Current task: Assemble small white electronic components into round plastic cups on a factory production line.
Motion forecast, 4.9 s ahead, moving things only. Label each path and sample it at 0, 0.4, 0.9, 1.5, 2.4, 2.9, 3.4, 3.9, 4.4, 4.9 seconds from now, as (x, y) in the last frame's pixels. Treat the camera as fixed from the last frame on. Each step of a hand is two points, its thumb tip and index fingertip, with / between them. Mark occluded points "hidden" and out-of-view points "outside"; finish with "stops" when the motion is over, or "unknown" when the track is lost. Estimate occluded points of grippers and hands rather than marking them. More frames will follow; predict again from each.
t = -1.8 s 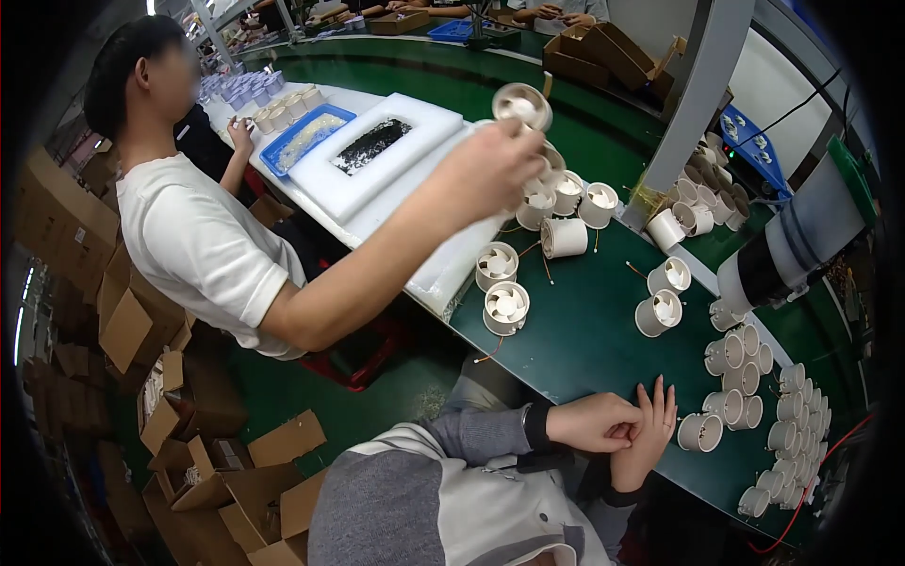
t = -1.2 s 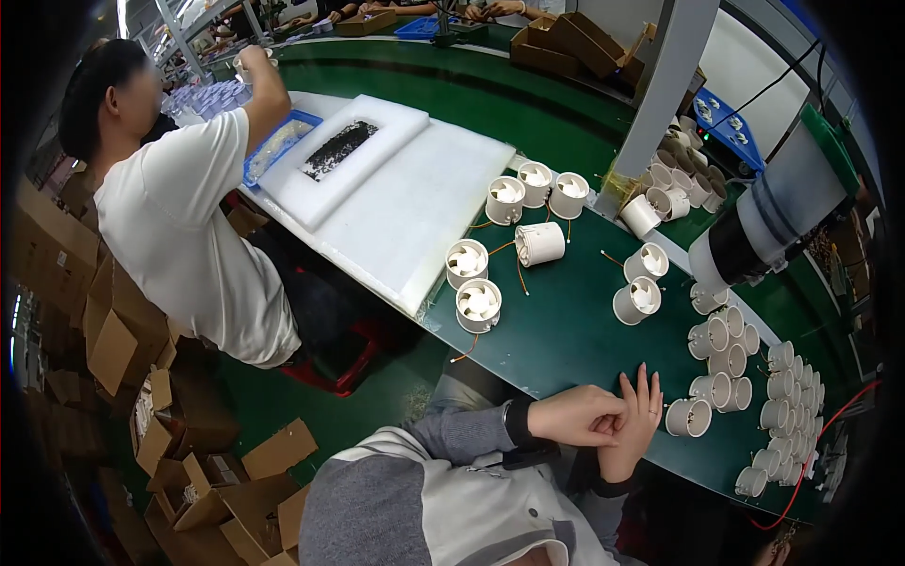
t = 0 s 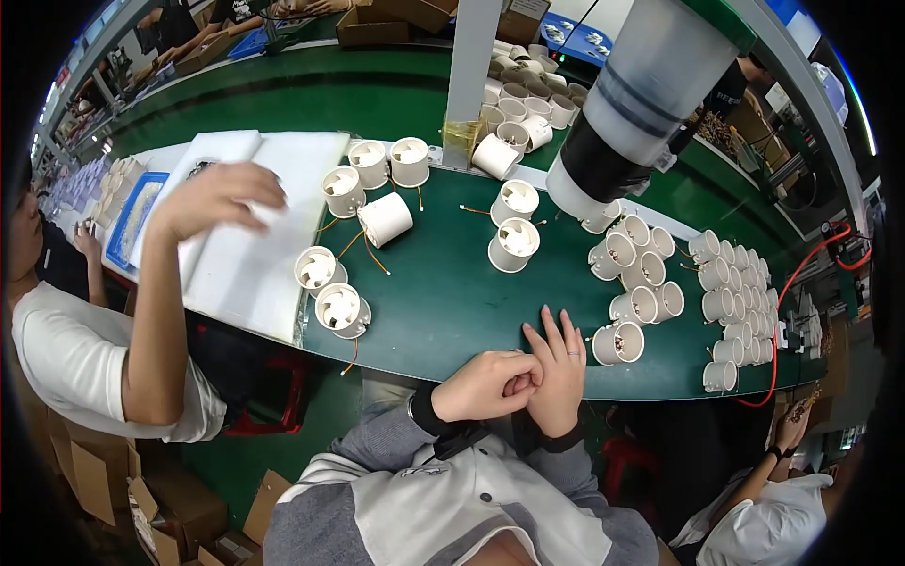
white cup with fan and wire: (513, 245) (513, 245) (523, 232) (459, 234) (361, 240) stops
white cup with fan and wire: (515, 202) (515, 202) (518, 197) (436, 189) (424, 200) (424, 200) (422, 185) (370, 192) stops
white cup with fan and wire: (385, 219) (385, 219) (385, 219) (385, 219) (365, 230) (354, 237) (318, 244) stops
left hand: (534, 393)/(535, 382) (541, 399)/(535, 384) (532, 283)/(543, 254) (455, 245)/(462, 213) (377, 234)/(384, 212) (360, 259)/(356, 245) (449, 237)/(445, 212) (493, 252)/(482, 236) (544, 294)/(528, 292) (547, 289)/(533, 292)

